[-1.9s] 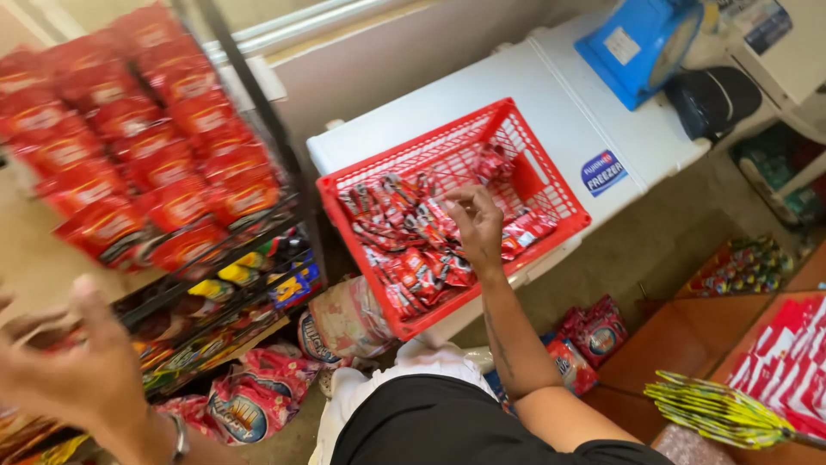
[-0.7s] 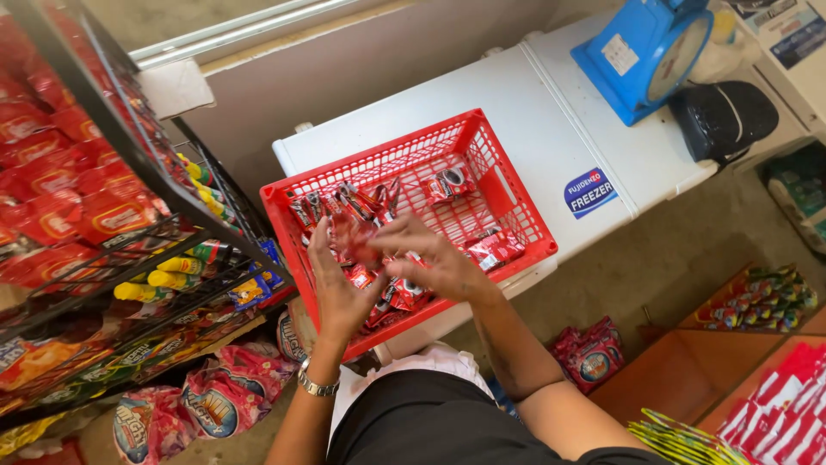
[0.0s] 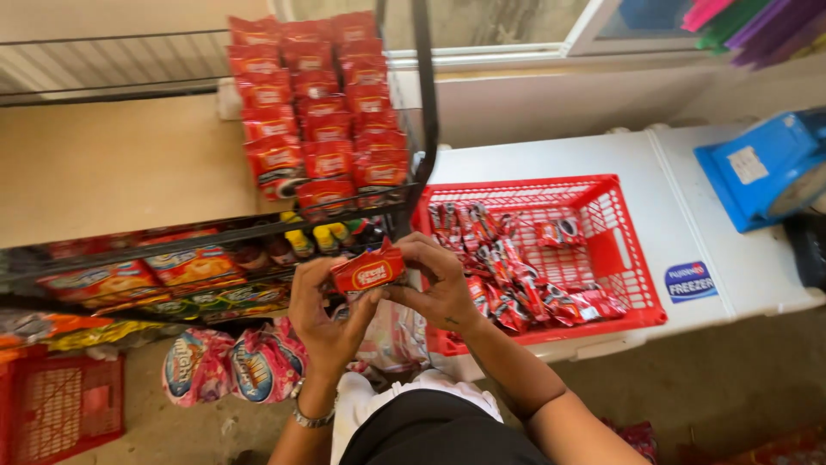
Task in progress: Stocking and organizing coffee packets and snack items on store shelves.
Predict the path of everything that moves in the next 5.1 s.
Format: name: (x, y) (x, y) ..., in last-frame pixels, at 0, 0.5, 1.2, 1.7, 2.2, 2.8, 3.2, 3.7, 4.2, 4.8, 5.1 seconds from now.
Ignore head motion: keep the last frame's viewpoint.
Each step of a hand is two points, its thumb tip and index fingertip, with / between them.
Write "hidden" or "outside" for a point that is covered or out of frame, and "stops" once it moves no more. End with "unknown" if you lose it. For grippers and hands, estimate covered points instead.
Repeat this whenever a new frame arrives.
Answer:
red coffee packet: (369, 271) (261, 184) (232, 201) stops
red coffee packet: (559, 232) (559, 232) (559, 232) (542, 228) (519, 219) (352, 239) (252, 184) (255, 174) (249, 175) hidden hidden
left hand: (376, 285)/(335, 258) (267, 197)/(247, 164) (224, 226)/(168, 192) (473, 290)/(473, 281) (468, 290)/(459, 268) (241, 236)/(227, 202) (225, 169)/(228, 156) (243, 176)/(244, 171) (199, 157)/(229, 135) (347, 234)/(301, 210) (510, 283)/(502, 270)
right hand: (379, 295)/(384, 258) (332, 253)/(335, 228) (497, 251)/(502, 242) (546, 248)/(543, 210) (505, 242)/(512, 204) (366, 258)/(368, 215) (258, 203)/(253, 155) (258, 209)/(249, 189) (267, 222)/(236, 185) (552, 262)/(555, 252) (518, 319)/(531, 282)

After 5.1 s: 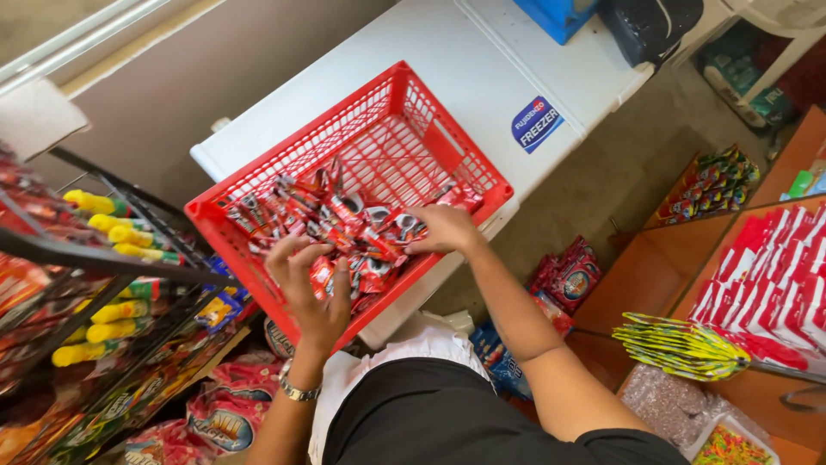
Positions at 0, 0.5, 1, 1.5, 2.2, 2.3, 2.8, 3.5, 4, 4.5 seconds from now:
red coffee packet: (419, 227) (342, 226) (130, 430) outside outside outside outside hidden hidden outside
red coffee packet: hidden hidden hidden hidden hidden hidden hidden (416, 252) (385, 301) (125, 421)
left hand: (344, 257)/(326, 250) (349, 257)/(333, 231) (175, 389)/(152, 362) outside outside outside outside (229, 361)/(200, 342) (352, 328)/(341, 301) (125, 462)/(52, 433)
right hand: (410, 256)/(407, 210) (364, 255)/(345, 187) (219, 391)/(137, 384) outside (58, 393)/(25, 394) (60, 392)/(28, 393) (143, 353)/(127, 348) (421, 259)/(427, 214) (386, 323)/(376, 277) (166, 411)/(178, 384)

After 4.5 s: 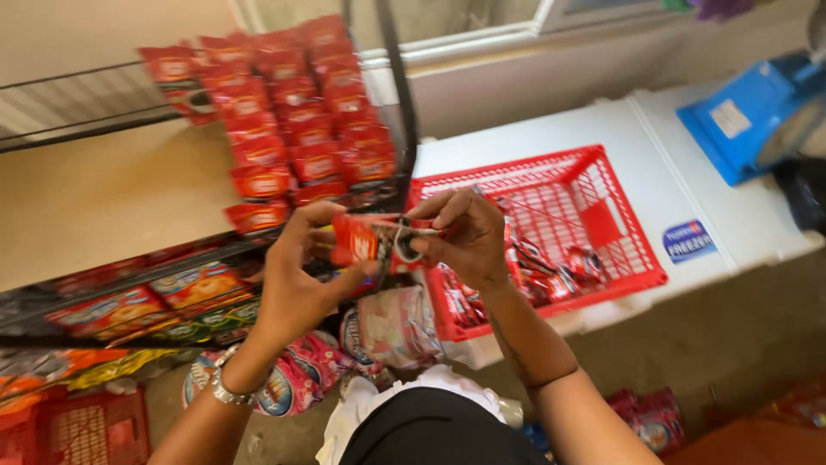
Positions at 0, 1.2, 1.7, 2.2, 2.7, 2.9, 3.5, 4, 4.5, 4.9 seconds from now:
red coffee packet: (378, 243) (166, 125) stops
red coffee packet: hidden hidden hidden (531, 283) (562, 248) (565, 249) (356, 290) (181, 155) (166, 181) (166, 181)
left hand: (375, 267)/(350, 219) (155, 128)/(96, 89) (494, 302)/(507, 277) (528, 289)/(520, 277) (489, 260)/(481, 258) (535, 279)/(523, 245) (342, 291)/(329, 252) (202, 160)/(177, 146) (169, 174)/(123, 151) (407, 288)/(393, 272)
right hand: (413, 246)/(432, 229) (391, 246)/(397, 235) (549, 249)/(550, 241) (539, 305)/(536, 274) (564, 260)/(563, 260) (559, 246)/(561, 251) (388, 287)/(382, 253) (339, 298)/(339, 280) (435, 273)/(428, 272) (536, 242)/(536, 237)

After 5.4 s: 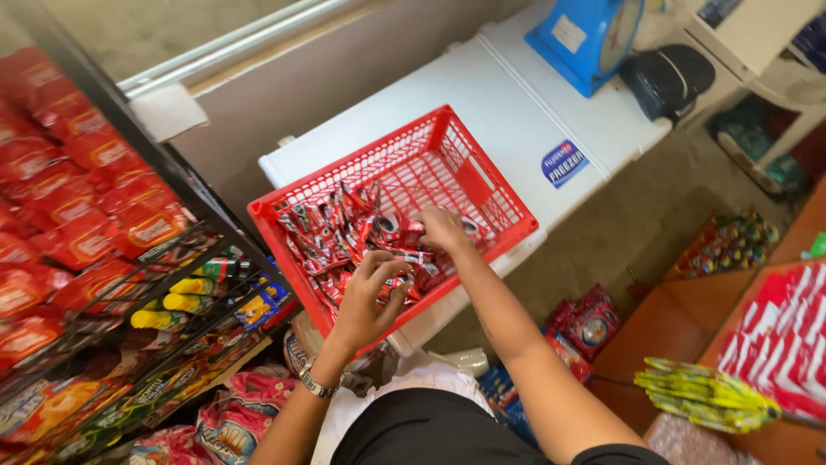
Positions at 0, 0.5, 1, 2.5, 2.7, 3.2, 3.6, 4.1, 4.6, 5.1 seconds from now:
red coffee packet: (403, 230) (262, 281) outside outside stops
red plastic basket: (394, 229) (394, 229) (394, 229) (394, 229) (394, 229) (394, 229) (394, 229) (400, 214) (413, 200) (409, 202)
left hand: (405, 286)/(404, 269) (253, 320)/(206, 303) outside outside (33, 368)/(28, 382) (392, 306)/(385, 271) (390, 280)/(383, 256) (352, 268)/(343, 270) (370, 262)/(360, 266) (368, 263)/(360, 267)
right hand: (422, 242)/(411, 215) (265, 296)/(256, 268) outside outside (25, 357)/outside (404, 254)/(393, 228) (404, 286)/(374, 236) (412, 285)/(376, 254) (428, 255)/(402, 226) (441, 183)/(453, 166)

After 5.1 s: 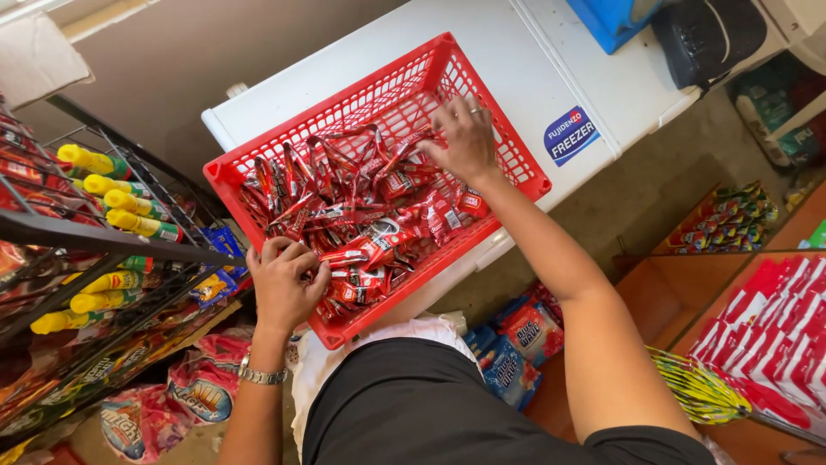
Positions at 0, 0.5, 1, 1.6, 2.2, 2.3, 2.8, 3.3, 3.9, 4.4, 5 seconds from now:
red coffee packet: hidden (406, 179) (273, 269) outside outside outside outside outside outside stops
red coffee packet: hidden hidden (403, 191) (403, 191) (403, 191) (403, 191) (403, 191) (403, 191) (403, 191) (403, 191) (377, 200)
red plastic basket: (378, 189) (365, 208) stops
left hand: (327, 264)/(318, 268) (332, 264)/(309, 245) (289, 289)/(279, 272) outside outside outside outside outside (104, 385)/(94, 384) (345, 326)/(343, 322) (306, 280)/(308, 267)
right hand: (419, 159)/(434, 138) (414, 201)/(403, 172) (312, 261)/(300, 254) outside outside outside outside outside (194, 242)/(177, 229) (394, 236)/(407, 210) (401, 202)/(386, 187)

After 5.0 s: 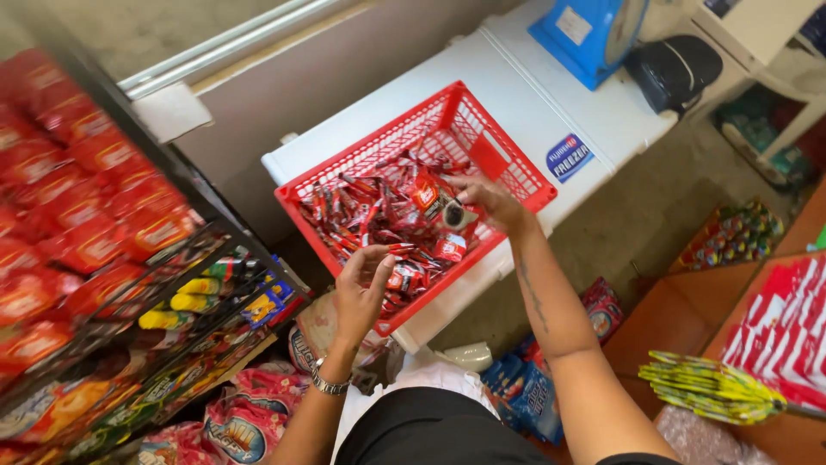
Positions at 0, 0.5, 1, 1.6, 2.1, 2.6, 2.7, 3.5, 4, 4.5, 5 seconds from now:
red coffee packet: (436, 200) (242, 316) outside outside outside outside stops
red coffee packet: hidden hidden hidden hidden hidden hidden hidden (455, 161) (260, 338) outside outside
left hand: (389, 260)/(389, 252) (217, 347)/(202, 351) outside outside (21, 372)/(6, 379) (264, 343)/(247, 355) (353, 316)/(341, 317) (427, 278)/(416, 253) (285, 339)/(235, 315) outside (20, 409)/outside
right hand: (457, 200)/(441, 191) (270, 330)/(227, 293) outside outside outside (371, 189)/(373, 185) (431, 179)/(431, 173) (438, 183)/(455, 155) (276, 299)/(271, 283) outside (13, 381)/outside

